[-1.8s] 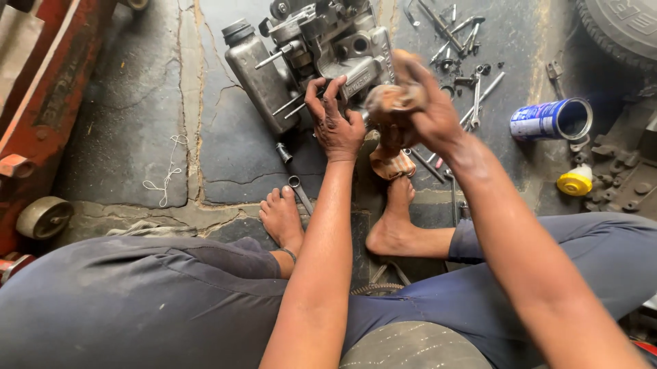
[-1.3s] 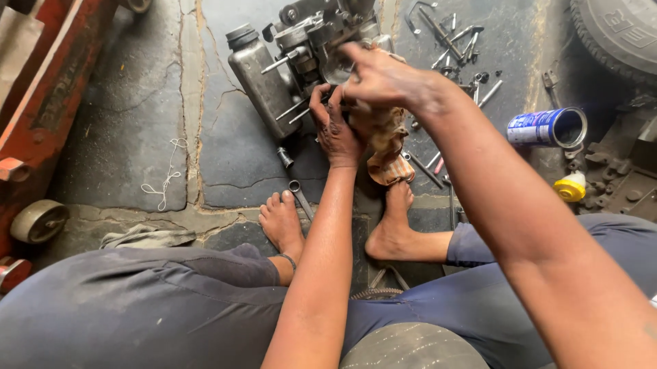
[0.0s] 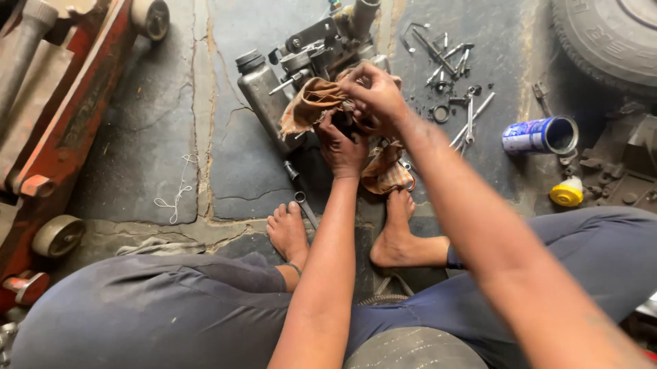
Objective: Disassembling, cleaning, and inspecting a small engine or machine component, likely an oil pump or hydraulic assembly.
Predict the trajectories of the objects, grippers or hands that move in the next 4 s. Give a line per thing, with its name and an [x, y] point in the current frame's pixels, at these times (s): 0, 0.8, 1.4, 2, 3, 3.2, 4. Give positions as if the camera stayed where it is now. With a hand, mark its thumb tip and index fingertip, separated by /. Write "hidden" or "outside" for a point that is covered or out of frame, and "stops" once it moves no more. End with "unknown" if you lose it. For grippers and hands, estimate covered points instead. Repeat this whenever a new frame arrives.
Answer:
orange checkered rag: [344, 118] [356, 116] [493, 222] [438, 176] [481, 159] [495, 140] [423, 192]
metal engine cylinder head: [334, 72] [339, 72] [341, 76] [342, 75] [347, 80] stops
left hand: [357, 128]/[332, 110] [353, 119]/[321, 106] [349, 122]/[330, 93] [350, 125]/[331, 96] [443, 160]/[449, 141] [421, 136]/[426, 130] [483, 174]/[478, 163]
right hand: [349, 83]/[352, 80] [450, 128]/[413, 120] [487, 148]/[488, 132] [485, 174]/[475, 162] [528, 141]/[487, 131] [581, 147]/[553, 144] [468, 179]/[470, 160]

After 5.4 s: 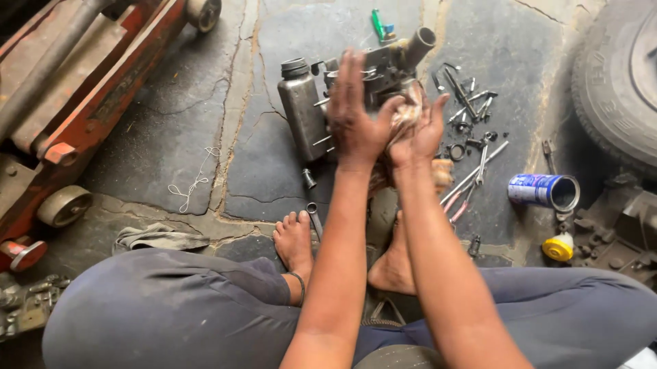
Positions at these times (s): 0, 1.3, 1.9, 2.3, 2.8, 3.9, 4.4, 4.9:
orange checkered rag: [406, 128] [399, 107] [399, 162] [403, 154] [447, 196] [404, 185] [398, 168] [397, 187]
metal engine cylinder head: [375, 103] [375, 98] [388, 100] [385, 105] [399, 114] [391, 115] [381, 107] [386, 109]
left hand: [395, 90]/[347, 53] [383, 61]/[373, 36] [396, 60]/[386, 35] [394, 67]/[384, 43] [393, 67]/[383, 45] [386, 69]/[377, 45] [382, 72]/[375, 47] [383, 69]/[376, 55]
right hand: [435, 87]/[404, 87] [425, 103]/[403, 84] [411, 133]/[418, 114] [411, 123]/[405, 109] [480, 218]/[489, 169] [401, 170]/[398, 164] [409, 140]/[395, 143] [383, 168]/[402, 157]

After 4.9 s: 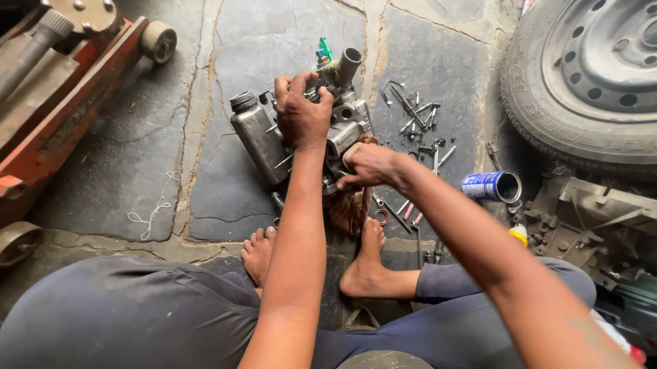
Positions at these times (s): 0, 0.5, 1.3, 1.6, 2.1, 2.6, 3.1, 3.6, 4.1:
orange checkered rag: [351, 195] [352, 182] [387, 201] [406, 212] [373, 169] [355, 165] [355, 161] [362, 172] [361, 175]
right hand: [336, 178]/[353, 168] [348, 165]/[353, 169] [453, 215]/[432, 205] [446, 229]/[427, 214] [394, 165]/[374, 156] [359, 154]/[355, 163] [332, 170]/[353, 169] [345, 189]/[356, 166] [356, 188]/[359, 174]

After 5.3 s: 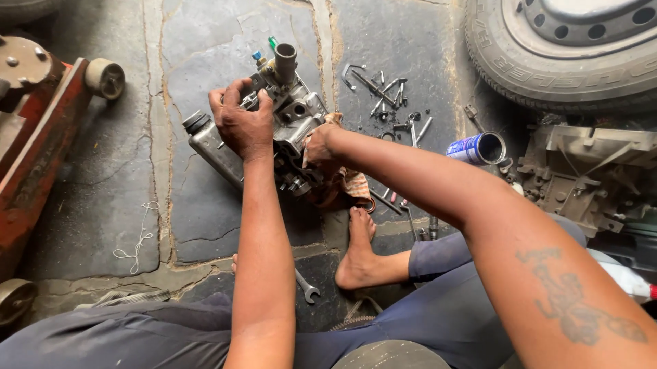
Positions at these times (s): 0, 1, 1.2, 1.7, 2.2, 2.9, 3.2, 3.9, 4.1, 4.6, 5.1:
orange checkered rag: [337, 172] [390, 163] [358, 171] [327, 154] [331, 162] [332, 156] [333, 173] [394, 184] [382, 197] [355, 200] [354, 197]
left hand: [263, 94]/[250, 85] [257, 92]/[242, 83] [255, 92]/[243, 82] [256, 95]/[242, 86] [256, 97]/[245, 90] [257, 96]/[247, 90] [257, 96]/[247, 90] [259, 94]/[244, 87] [265, 102]/[242, 86] [220, 104]/[204, 97] [184, 112]/[192, 106]
right hand: [332, 178]/[331, 162] [441, 171]/[412, 155] [375, 184]/[369, 173] [314, 164]/[318, 162] [309, 170]/[309, 168] [306, 162]/[317, 160] [323, 179]/[326, 166] [445, 182]/[431, 164] [420, 206]/[409, 190] [385, 240]/[386, 228] [362, 226]/[369, 222]

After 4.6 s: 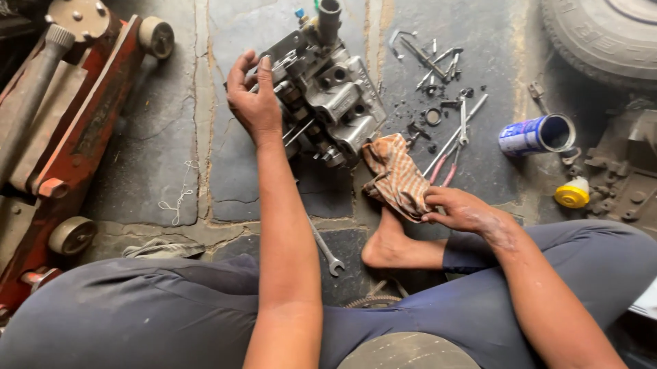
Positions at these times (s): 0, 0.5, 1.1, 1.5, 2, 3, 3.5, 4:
metal engine cylinder head: [323, 90] [323, 90] [323, 90] [323, 90] [323, 94] [337, 63] [343, 57] [344, 55]
left hand: [266, 61]/[251, 53] [232, 69]/[239, 64] [237, 80]/[246, 77] [234, 82]/[245, 79] [307, 52]/[280, 16] outside outside outside
right hand: [424, 221]/[426, 209] [400, 204]/[408, 201] [405, 197]/[406, 189] [408, 204]/[410, 197] [386, 113]/[376, 108] [405, 83]/[385, 88] [411, 80]/[386, 85] [411, 81]/[387, 87]

